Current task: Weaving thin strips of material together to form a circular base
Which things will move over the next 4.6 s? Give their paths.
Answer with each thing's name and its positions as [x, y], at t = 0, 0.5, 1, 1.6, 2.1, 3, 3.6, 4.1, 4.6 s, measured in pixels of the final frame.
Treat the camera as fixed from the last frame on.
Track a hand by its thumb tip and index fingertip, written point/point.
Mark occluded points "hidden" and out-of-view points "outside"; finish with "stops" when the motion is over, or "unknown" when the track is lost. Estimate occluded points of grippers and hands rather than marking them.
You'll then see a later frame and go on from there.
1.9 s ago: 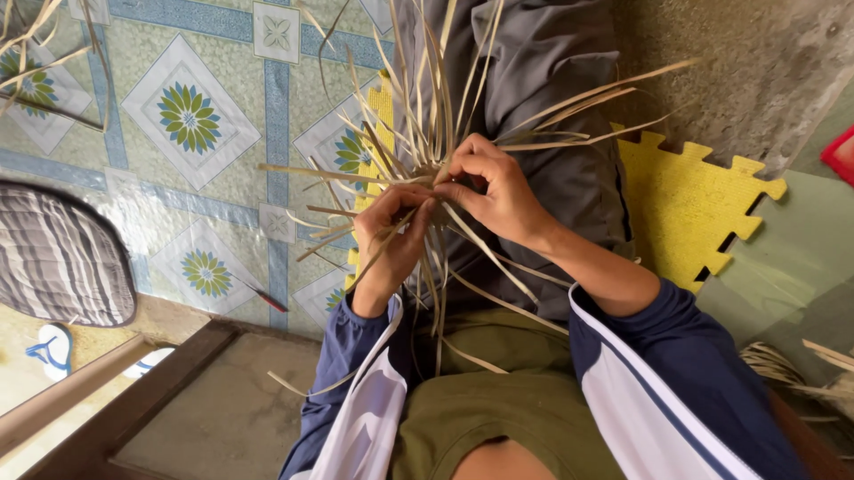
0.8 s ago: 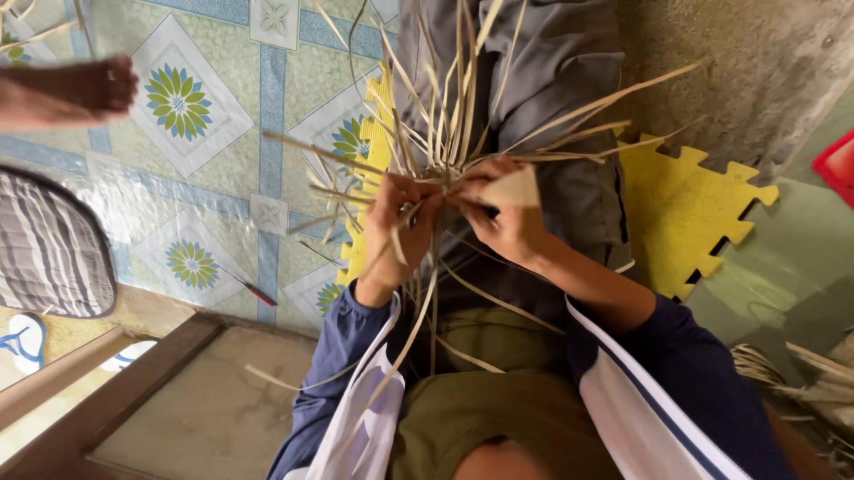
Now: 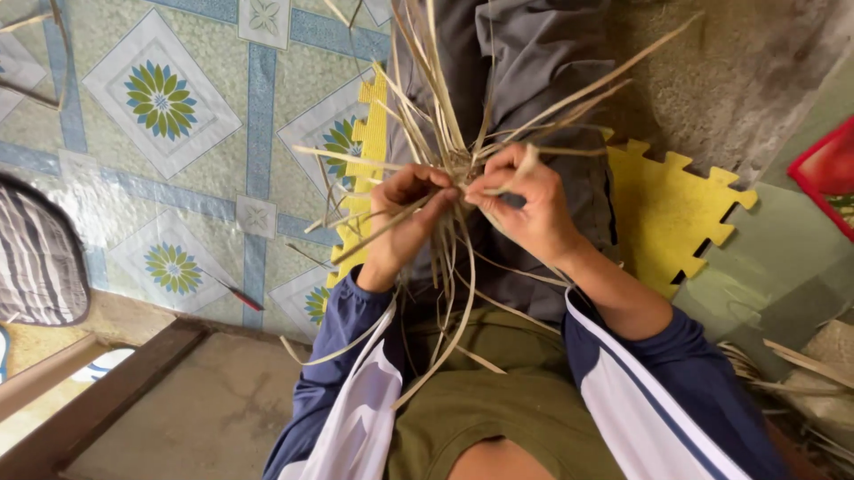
woven base of dried leaf strips: [455, 171] [444, 183] [450, 182] [459, 186] [456, 185] [459, 189] [463, 190] [461, 187] [457, 187]
left hand: [465, 190]/[454, 181] [446, 194]/[428, 181] [453, 203]/[437, 190] [453, 205]/[462, 204] [467, 208]/[468, 208] [470, 218]/[468, 217] [464, 218]/[463, 211] [472, 217]/[465, 201] [461, 212]/[461, 203]
right hand: [466, 195]/[468, 187] [463, 219]/[449, 209] [468, 193]/[464, 179] [476, 201]/[479, 205] [700, 153]/[723, 128] [823, 210]/[806, 209] [481, 211]/[478, 198] [476, 212]/[474, 207] [472, 206]/[469, 200]

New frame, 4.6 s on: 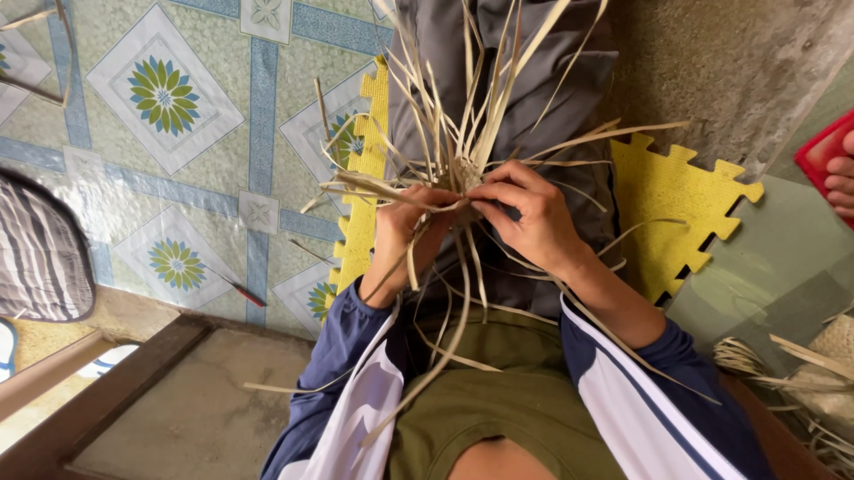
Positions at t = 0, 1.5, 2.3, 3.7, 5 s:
left hand: [461, 207]/[461, 198] [451, 202]/[447, 202] [460, 210]/[444, 210] [465, 195]/[439, 177] [452, 196]/[428, 180]
right hand: [473, 201]/[469, 195] [466, 211]/[463, 212] [466, 202]/[468, 204] [476, 221]/[480, 214] [473, 232]/[475, 216]

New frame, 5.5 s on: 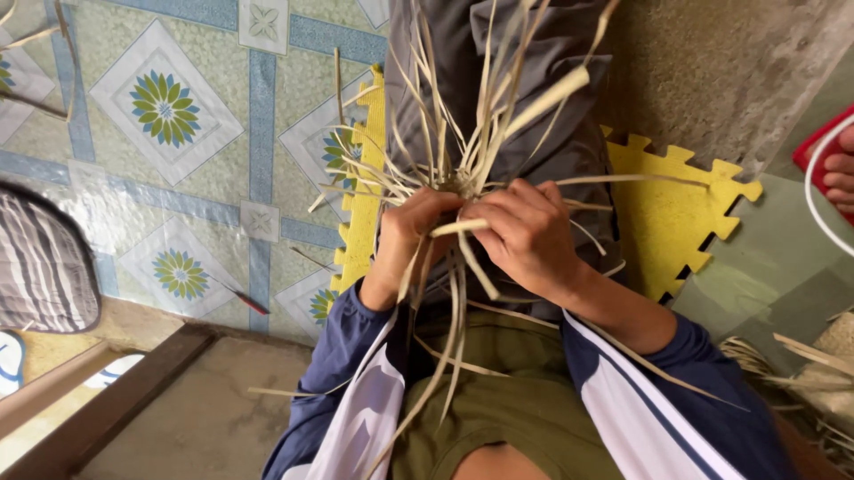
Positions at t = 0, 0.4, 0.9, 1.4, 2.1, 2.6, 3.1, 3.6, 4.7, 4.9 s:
woven base of dried leaf strips: [452, 191] [445, 185] [441, 182] [438, 181] [448, 193] [453, 192] [449, 190] [444, 199] [426, 188] [426, 190]
left hand: [464, 216]/[465, 203] [452, 207]/[451, 201] [449, 202]/[445, 195] [437, 194]/[434, 196] [448, 202]/[439, 199] [451, 210]/[435, 207] [453, 214]/[431, 198] [445, 205]/[414, 185] [436, 201]/[407, 177] [439, 213]/[418, 191]
right hand: [466, 215]/[468, 216] [464, 199]/[468, 188] [450, 192]/[452, 182] [443, 183]/[453, 181] [463, 215]/[446, 215] [467, 208]/[466, 211] [462, 201]/[467, 194] [451, 216]/[449, 220] [443, 215]/[432, 215] [446, 194]/[438, 199]

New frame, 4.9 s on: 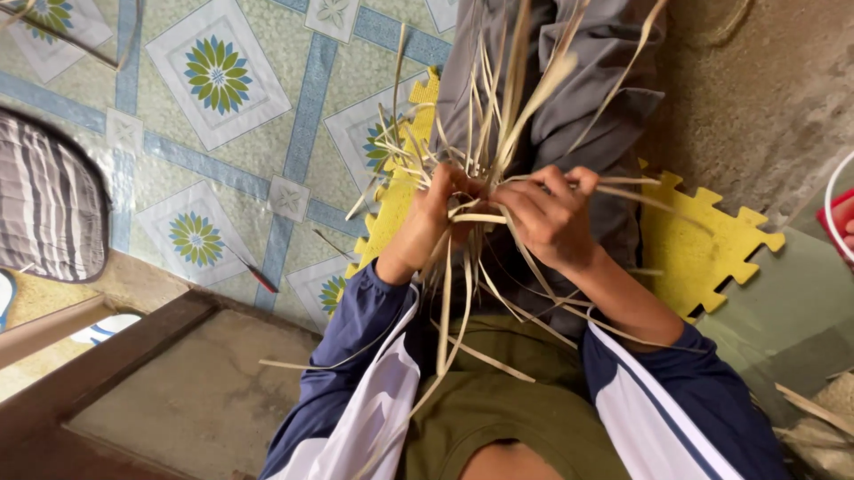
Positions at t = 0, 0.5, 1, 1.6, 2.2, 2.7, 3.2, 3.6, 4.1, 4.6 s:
woven base of dried leaf strips: [480, 187] [488, 183] [494, 187] [498, 189] [501, 179] [496, 184] [500, 185] stops
left hand: [487, 211]/[470, 187] [496, 209]/[477, 176] [502, 206]/[491, 181] [497, 203]/[482, 183] [512, 203]/[488, 172] [506, 196]/[482, 181] [511, 199]/[492, 188] [506, 195]/[497, 184] [507, 203]/[496, 193] [504, 195]/[493, 190]
right hand: [501, 193]/[492, 197] [515, 170]/[517, 169] [508, 197]/[519, 187] [511, 218]/[515, 223] [513, 192]/[520, 189] [511, 221]/[512, 219] [516, 196]/[520, 194] [502, 202]/[515, 192] [509, 194]/[520, 194] [507, 203]/[513, 205]

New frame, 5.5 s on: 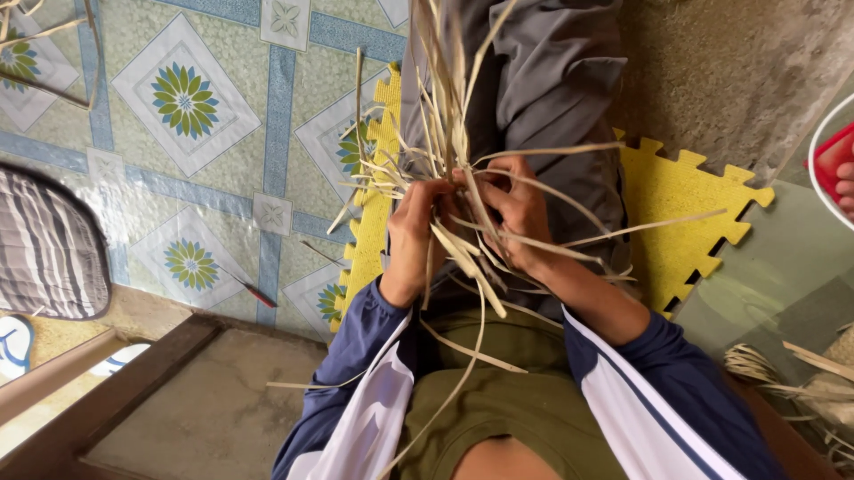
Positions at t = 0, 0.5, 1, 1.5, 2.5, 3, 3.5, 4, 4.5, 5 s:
woven base of dried leaf strips: [454, 183] [456, 177] [454, 189] [465, 189] [463, 190] [461, 195] [459, 192] [461, 191] [459, 193] [459, 200]
left hand: [451, 203]/[450, 189] [456, 195]/[455, 189] [448, 196]/[443, 186] [463, 201]/[447, 184] [467, 202]/[447, 182] [468, 202]/[448, 174] [466, 202]/[442, 176] [478, 214]/[453, 172] [471, 210]/[446, 179] [463, 207]/[457, 217]
right hand: [474, 194]/[460, 178] [455, 181]/[458, 181] [465, 212]/[462, 208] [474, 213]/[473, 207] [475, 203]/[482, 200] [472, 219]/[473, 218] [483, 216]/[473, 206] [472, 200]/[475, 197] [473, 197]/[481, 195] [492, 133]/[514, 97]

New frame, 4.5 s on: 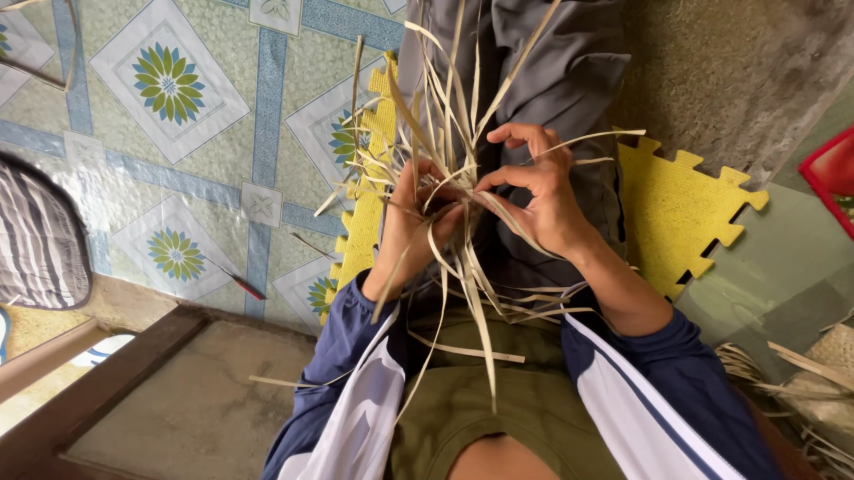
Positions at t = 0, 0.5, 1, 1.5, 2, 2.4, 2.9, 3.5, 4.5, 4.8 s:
left hand: [470, 207]/[446, 174] [463, 205]/[457, 215] [478, 206]/[476, 190] [480, 203]/[469, 187] [478, 207]/[464, 187] [479, 205]/[460, 193] [479, 203]/[466, 193] [451, 193]/[451, 182] [457, 196]/[451, 162] [461, 198]/[452, 159]
right hand: [474, 194]/[481, 192] [496, 130]/[520, 93] [501, 219]/[510, 180] [470, 235]/[465, 231] [471, 192]/[475, 183] [471, 198]/[476, 184] [480, 192]/[483, 185] [477, 191]/[469, 179] [472, 212]/[462, 210] [474, 218]/[469, 217]

